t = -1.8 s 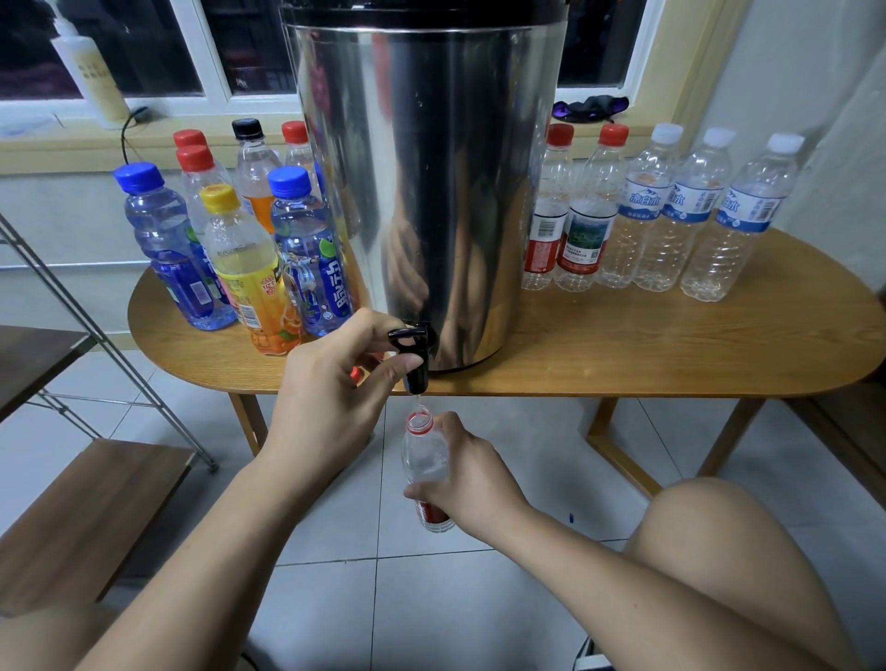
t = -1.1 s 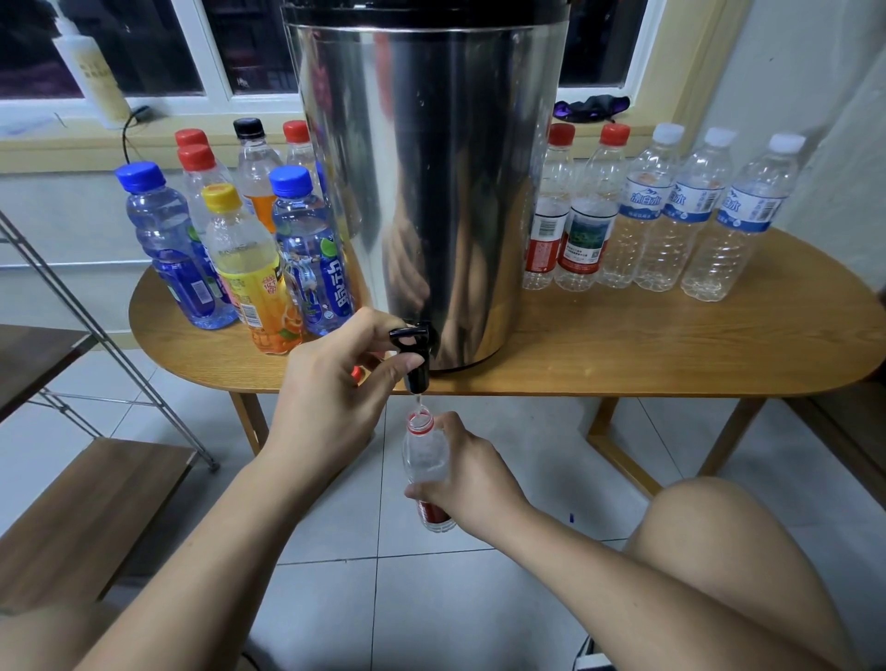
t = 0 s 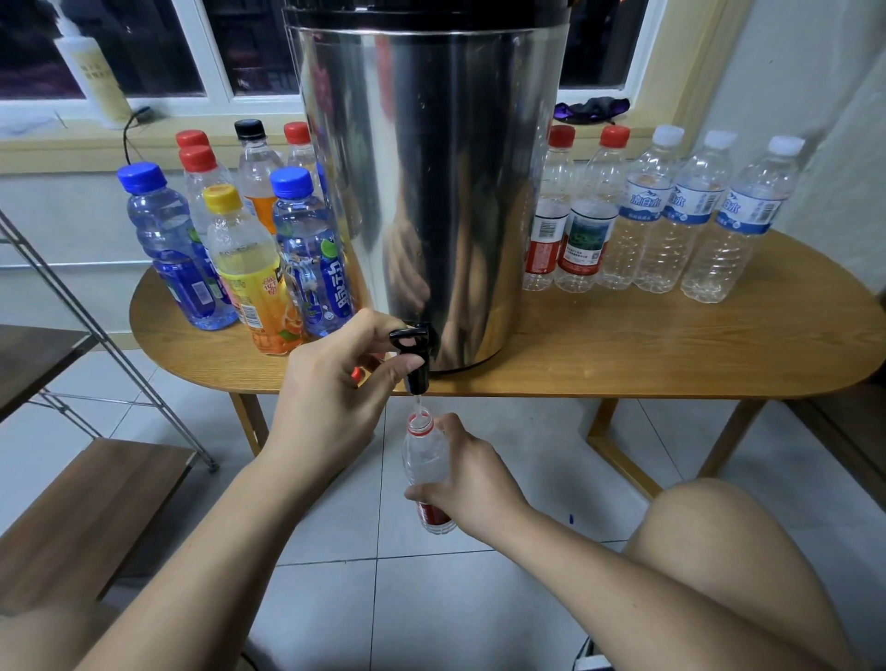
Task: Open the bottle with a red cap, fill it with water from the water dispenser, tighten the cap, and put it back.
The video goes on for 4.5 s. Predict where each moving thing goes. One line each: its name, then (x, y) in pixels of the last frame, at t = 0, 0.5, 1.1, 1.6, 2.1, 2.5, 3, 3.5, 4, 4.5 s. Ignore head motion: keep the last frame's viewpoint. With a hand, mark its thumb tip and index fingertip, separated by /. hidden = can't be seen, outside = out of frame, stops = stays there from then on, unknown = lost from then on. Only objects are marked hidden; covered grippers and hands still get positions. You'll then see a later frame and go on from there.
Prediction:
clear bottle with red and white label: (429, 472) (429, 472) (430, 472) (430, 472) (425, 479) (425, 485) (428, 484) (429, 496) (427, 504) (424, 502)
red bottle cap: (359, 375) (359, 375) (359, 375) (359, 375) (359, 375) (347, 381) (383, 418) (400, 422) (393, 448) (384, 447)
left hand: (412, 358)/(406, 343) (413, 360)/(409, 342) (412, 359)/(408, 341) (410, 359)/(405, 323) (366, 371)/(356, 332) (352, 393)/(361, 375) (389, 433)/(389, 413) (414, 439)/(406, 417) (435, 472)/(386, 442) (427, 461)/(387, 446)
right hand: (405, 488)/(434, 435) (405, 490)/(434, 435) (404, 490)/(433, 436) (406, 490)/(433, 435) (400, 501)/(427, 436) (401, 512)/(426, 444) (403, 514)/(428, 443) (402, 519)/(424, 447) (408, 529)/(428, 466) (405, 529)/(421, 461)

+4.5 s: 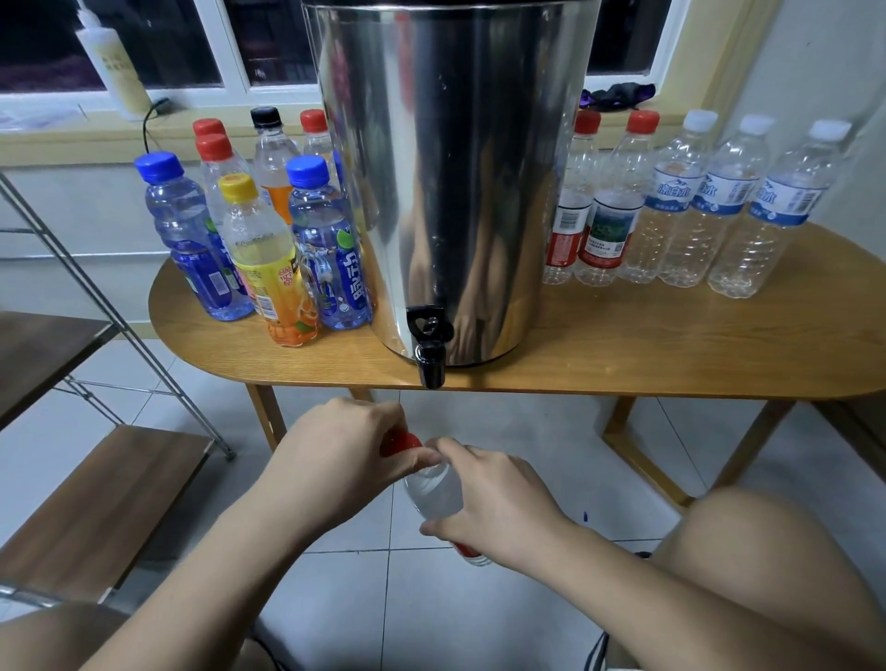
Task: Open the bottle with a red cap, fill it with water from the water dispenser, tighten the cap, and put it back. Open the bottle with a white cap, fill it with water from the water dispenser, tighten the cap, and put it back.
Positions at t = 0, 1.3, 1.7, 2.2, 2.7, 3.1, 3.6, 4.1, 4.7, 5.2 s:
clear bottle with red and white label: (439, 498) (474, 455) (472, 451) (343, 341) (251, 285) (259, 269) stops
red bottle cap: (400, 443) (491, 371) (497, 367) (308, 232) (222, 186) (224, 174) stops
left hand: (443, 457)/(402, 440) (469, 508)/(447, 429) (472, 495)/(462, 438) (380, 387)/(338, 323) (284, 312)/(227, 266) (287, 299)/(238, 253) (315, 350)/(285, 328) (419, 410)/(410, 402) (442, 409)/(436, 402) (441, 409)/(435, 401)
right hand: (419, 524)/(436, 456) (451, 474)/(473, 395) (447, 474)/(472, 386) (457, 442)/(465, 401) (454, 458)/(452, 432) (457, 459)/(454, 435) (479, 426)/(480, 408) (644, 292)/(654, 286) (725, 236)/(800, 216) (724, 244)/(772, 227)

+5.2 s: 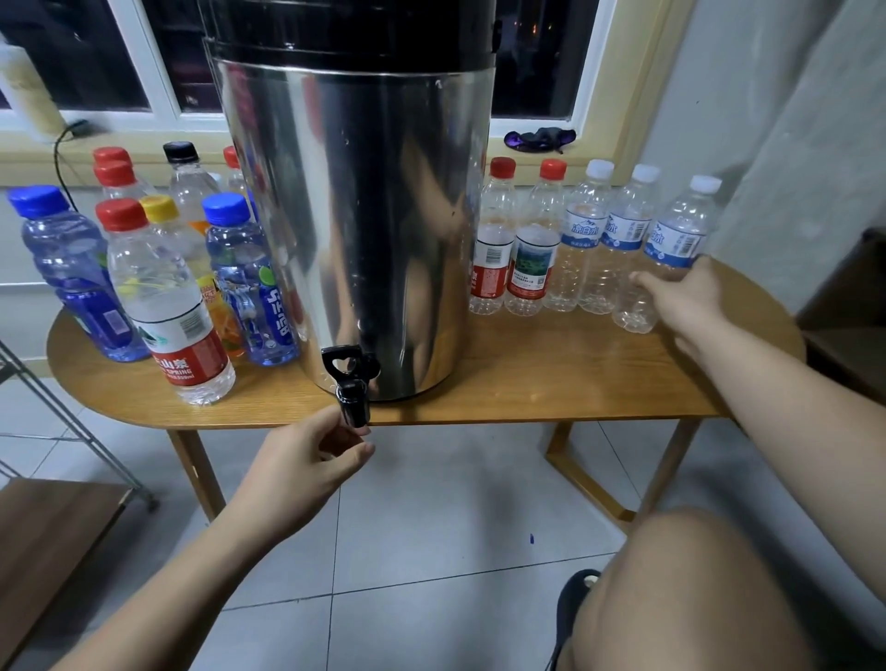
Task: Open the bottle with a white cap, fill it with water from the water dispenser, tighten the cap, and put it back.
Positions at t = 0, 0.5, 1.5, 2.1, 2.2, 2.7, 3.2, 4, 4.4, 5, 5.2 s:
clear bottle with blue label: (667, 257) (579, 319) (352, 535) (380, 526) (380, 527) (382, 521) (383, 508) (382, 496) (374, 500) stops
white bottle cap: (705, 184) (626, 221) (312, 464) (340, 461) (333, 465) (334, 468) (310, 425) (280, 406) hidden hidden hidden
left hand: (370, 445)/(364, 437) (347, 439)/(338, 437) (342, 472)/(350, 445) (363, 464)/(361, 454) (367, 468)/(340, 466) (345, 475)/(357, 451) (328, 430)/(314, 426) (286, 366)/(288, 349) (355, 395)/(350, 344) (345, 390)/(341, 375) (345, 391)/(338, 376)
right hand: (631, 277)/(670, 262) (534, 350)/(561, 322) (346, 562)/(363, 497) (355, 537)/(372, 451) (351, 544)/(368, 455) (354, 536)/(373, 450) (360, 521)/(379, 446) (362, 502)/(389, 437) (354, 506)/(382, 437) stops

